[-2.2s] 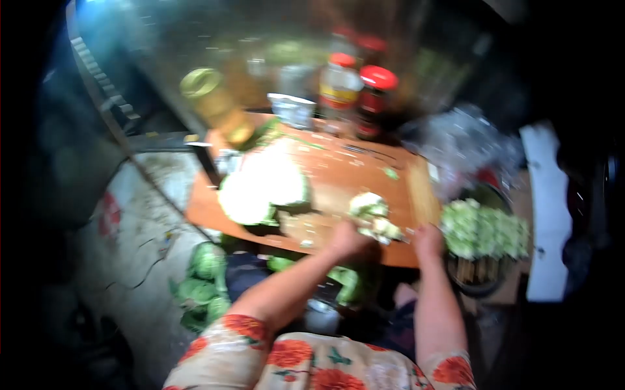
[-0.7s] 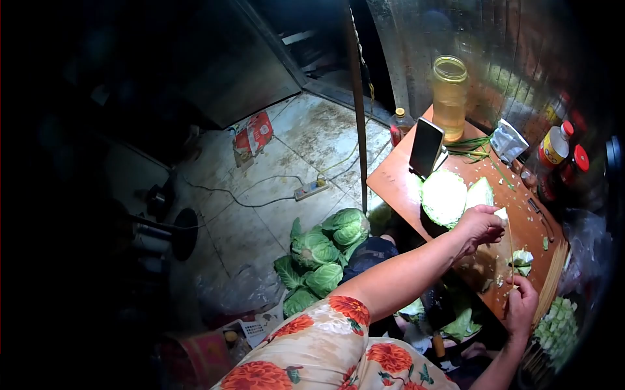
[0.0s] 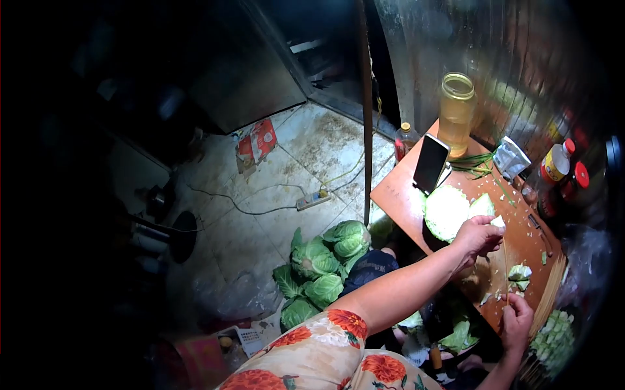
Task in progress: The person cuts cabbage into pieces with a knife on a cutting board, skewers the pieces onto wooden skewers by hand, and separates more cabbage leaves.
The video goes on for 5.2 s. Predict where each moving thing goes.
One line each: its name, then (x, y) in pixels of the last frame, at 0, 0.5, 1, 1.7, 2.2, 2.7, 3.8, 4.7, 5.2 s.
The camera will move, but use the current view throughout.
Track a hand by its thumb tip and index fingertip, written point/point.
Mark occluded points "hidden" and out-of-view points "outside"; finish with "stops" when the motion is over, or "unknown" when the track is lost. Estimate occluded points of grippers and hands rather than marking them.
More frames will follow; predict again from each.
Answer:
wooden skewer: (506, 267) (506, 267) (509, 266) (511, 272) (510, 276) (528, 273) (536, 295) (519, 280) (535, 280)
cabbage chunk: (498, 222) (500, 222) (505, 223) (511, 231) (512, 246) (526, 286) (533, 305) (516, 293) (530, 293)
cabbage chunk: hidden hidden hidden hidden hidden hidden (530, 261) (526, 245) (534, 277)
left hand: (502, 228)/(495, 220) (504, 232)/(498, 218) (505, 236)/(503, 215) (513, 232)/(511, 223) (516, 245)/(516, 239) (530, 276)/(532, 268) (530, 259)/(529, 256) (521, 251)/(523, 236) (528, 275)/(532, 269)
right hand: (508, 308)/(505, 299) (507, 304)/(504, 298) (508, 301)/(504, 299) (507, 308)/(502, 304) (505, 305)/(500, 301) (521, 300)/(515, 302) (528, 321)/(524, 318) (512, 310)/(506, 309) (525, 308)/(518, 309)

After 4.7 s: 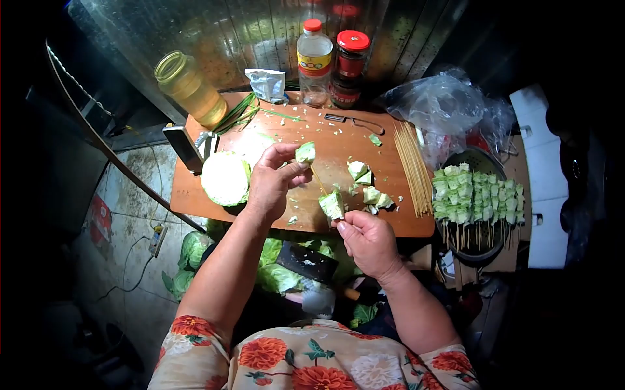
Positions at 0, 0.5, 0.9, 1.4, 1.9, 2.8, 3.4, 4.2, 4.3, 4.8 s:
wooden skewer: (323, 191) (341, 179) (395, 161) (415, 168) (375, 181) (328, 186) (344, 184) (411, 169) (411, 170) (375, 182)
cabbage chunk: (332, 205) (347, 195) (397, 180) (416, 186) (382, 198) (337, 205) (349, 203) (412, 187) (413, 187) (382, 199)
cabbage chunk: (306, 153) (341, 176) (396, 160) (416, 167) (376, 180) (329, 185) (346, 184) (412, 169) (412, 169) (377, 181)
cabbage chunk: (356, 169) (356, 169) (356, 169) (362, 172) (350, 148) (309, 143) (340, 166) (414, 153) (414, 152) (375, 164)
small green cabbage piece: (364, 177) (364, 177) (364, 177) (364, 177) (364, 177) (364, 177) (364, 177) (368, 176) (366, 177) (350, 146)
left hand: (303, 164)/(297, 148) (327, 180)/(332, 170) (341, 161)/(339, 155) (361, 170)/(351, 169) (340, 146)/(345, 146) (306, 153)/(299, 134) (329, 169)/(329, 160) (368, 181)/(361, 177) (369, 181)/(362, 178) (352, 151)/(346, 150)
right hand: (340, 224)/(334, 226) (355, 213)/(346, 220) (404, 198)/(392, 201) (424, 205)/(411, 208) (389, 217)/(382, 228) (346, 224)/(336, 227) (356, 220)/(347, 223) (419, 204)/(408, 206) (420, 205)/(408, 208) (392, 216)/(380, 220)

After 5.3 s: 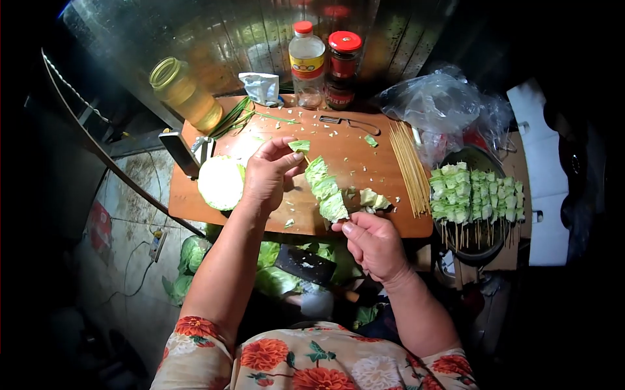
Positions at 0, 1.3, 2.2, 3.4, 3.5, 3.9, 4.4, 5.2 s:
wooden skewer: (323, 187) (293, 196) (409, 169) (366, 178) (343, 184) (293, 193) (293, 192) (309, 193)
cabbage chunk: (333, 207) (301, 213) (409, 189) (375, 205) (356, 211) (309, 217) (308, 216) (317, 215)
cabbage chunk: (325, 188) (293, 195) (409, 170) (370, 187) (348, 192) (298, 199) (298, 199) (311, 198)
cabbage chunk: (316, 172) (286, 179) (408, 155) (363, 168) (339, 175) (287, 185) (287, 185) (305, 182)
small green cabbage piece: (300, 146) (280, 169) (401, 142) (353, 154) (328, 163) (279, 175) (279, 175) (297, 168)
pale cabbage piece: (368, 197) (368, 197) (368, 197) (330, 146) (307, 142) (260, 148) (259, 148) (293, 157)
left hand: (299, 153)/(293, 144) (269, 151)/(285, 163) (375, 186)/(368, 175) (339, 157)/(328, 146) (317, 153)/(305, 138) (270, 166)/(258, 134) (261, 157)/(254, 137) (283, 166)/(284, 153)
right hand: (347, 225)/(335, 230) (315, 238)/(312, 240) (412, 202)/(399, 211) (384, 222)/(374, 232) (368, 226)/(357, 238) (322, 230)/(315, 242) stops

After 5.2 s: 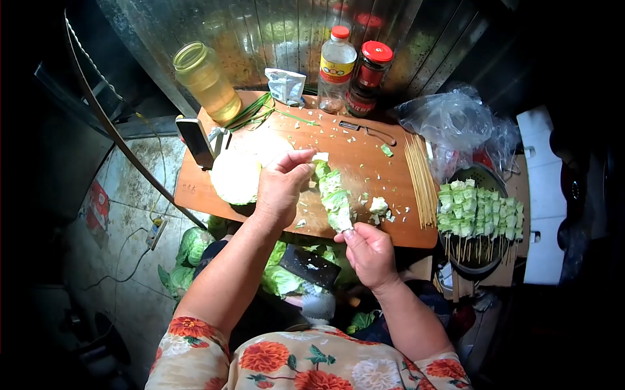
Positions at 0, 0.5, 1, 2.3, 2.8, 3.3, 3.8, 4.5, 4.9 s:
wooden skewer: (334, 195) (317, 196) (316, 204) (341, 185) (326, 193) (317, 194) (323, 190) (336, 184) (353, 180)
cabbage chunk: (340, 217) (327, 220) (322, 225) (346, 212) (332, 220) (323, 221) (327, 217) (341, 212) (355, 204)
cabbage chunk: (336, 200) (320, 203) (317, 208) (343, 193) (329, 202) (320, 202) (326, 199) (336, 192) (354, 186)
cabbage chunk: (331, 183) (312, 187) (313, 192) (338, 176) (326, 185) (317, 184) (324, 182) (334, 176) (350, 168)
small green cabbage piece: (323, 170) (303, 173) (307, 178) (336, 163) (321, 170) (312, 167) (317, 164) (332, 162) (349, 156)
pale cabbage piece: (320, 158) (301, 160) (306, 168) (335, 149) (320, 158) (311, 157) (316, 154) (331, 151) (341, 143)
left hand: (310, 166)/(312, 153) (283, 143)/(310, 144) (298, 149)/(309, 160) (341, 192)/(341, 167) (318, 169)/(329, 170) (307, 163)/(315, 172) (313, 159)/(322, 170) (343, 196)/(343, 188) (332, 181)/(342, 181)
right hand: (347, 231)/(338, 241) (338, 235)/(326, 245) (329, 246)/(324, 250) (355, 227)/(348, 238) (337, 236)/(331, 247) (324, 240)/(324, 252) (328, 236)/(326, 248) (341, 227)/(340, 241) (362, 219)/(350, 229)

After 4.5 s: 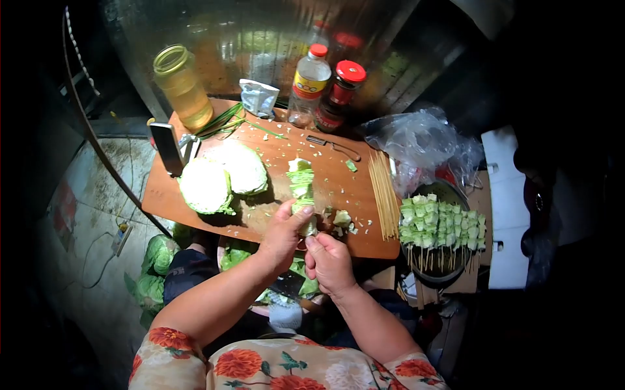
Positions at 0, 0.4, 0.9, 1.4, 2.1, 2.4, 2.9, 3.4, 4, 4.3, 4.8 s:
wooden skewer: (304, 197) (320, 194) (461, 219) (466, 236) (468, 234) hidden hidden hidden hidden hidden hidden
wooden skewer: hidden hidden hidden hidden hidden hidden hidden hidden (378, 192) (370, 191) (354, 199)
cabbage chunk: (308, 224) (322, 217) (459, 232) hidden hidden hidden hidden hidden hidden hidden hidden
cabbage chunk: (304, 205) (321, 199) (461, 221) hidden hidden hidden hidden hidden hidden hidden hidden
cabbage chunk: (302, 189) (318, 183) (462, 210) hidden hidden hidden hidden hidden hidden hidden hidden
small green cabbage piece: (301, 176) (317, 171) (462, 201) hidden hidden hidden hidden hidden hidden hidden hidden
pale cabbage piece: (300, 165) (317, 160) (464, 193) hidden hidden hidden hidden hidden hidden hidden hidden
pale cabbage chunk: (342, 218) (342, 218) (342, 218) (342, 218) (342, 218) (342, 218) (342, 220) (339, 212) (291, 209) (290, 206) (301, 208)
left hand: (310, 209)/(310, 201) (300, 194)/(309, 194) (322, 215)/(322, 207) (330, 227)/(333, 221) (329, 225)/(329, 219) (330, 218)/(325, 213) (346, 220)/(340, 209) (344, 214)/(343, 207) (291, 209)/(289, 203) (290, 206)/(289, 200) (300, 209)/(299, 203)
right hand: (308, 238)/(307, 251) (329, 230)/(317, 240) (457, 238)/(452, 237) (463, 250)/(462, 252) (462, 252)/(469, 245) (404, 240)/(408, 229) (392, 228)/(389, 233) (379, 230)/(385, 229) (371, 223)/(376, 223) (376, 223)/(380, 222) (344, 259)/(344, 259)

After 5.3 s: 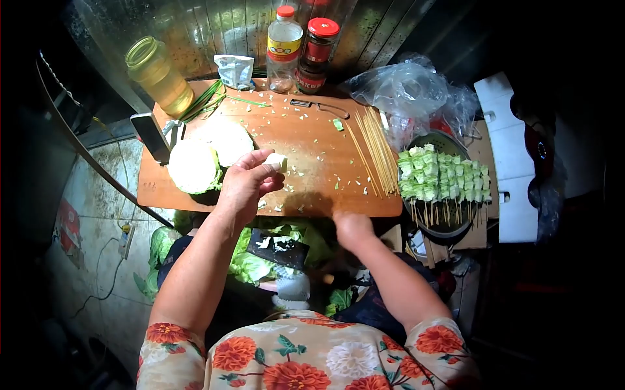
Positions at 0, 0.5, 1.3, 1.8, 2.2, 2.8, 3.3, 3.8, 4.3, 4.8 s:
wooden skewer: (323, 169) (294, 185) (276, 189) (280, 188) (291, 188) (347, 166) (369, 166) (373, 178) stops
pale cabbage chunk: (276, 163) (252, 150) (248, 144) (256, 146) (276, 153) (350, 175) (371, 173) stops
cabbage wedge: (230, 142) (230, 142) (230, 142) (230, 142) (230, 142) (235, 146) (243, 149) (283, 176) (289, 189) (294, 190)
left hand: (276, 164)/(272, 153) (248, 154)/(246, 142) (241, 151)/(239, 138) (254, 154)/(249, 137) (278, 166)/(273, 150) (232, 146)/(226, 131) (241, 149)/(214, 129) (275, 183)/(287, 164) (283, 192)/(279, 178) (287, 194)/(283, 175)
right hand: (341, 224)/(340, 220) (321, 221)/(321, 217) (306, 230)/(305, 225) (300, 224)/(301, 226) (304, 218)/(305, 220) (351, 187)/(352, 191) (370, 190)/(376, 180) (344, 203)/(348, 188) (303, 200)/(303, 181) (305, 198)/(309, 180)

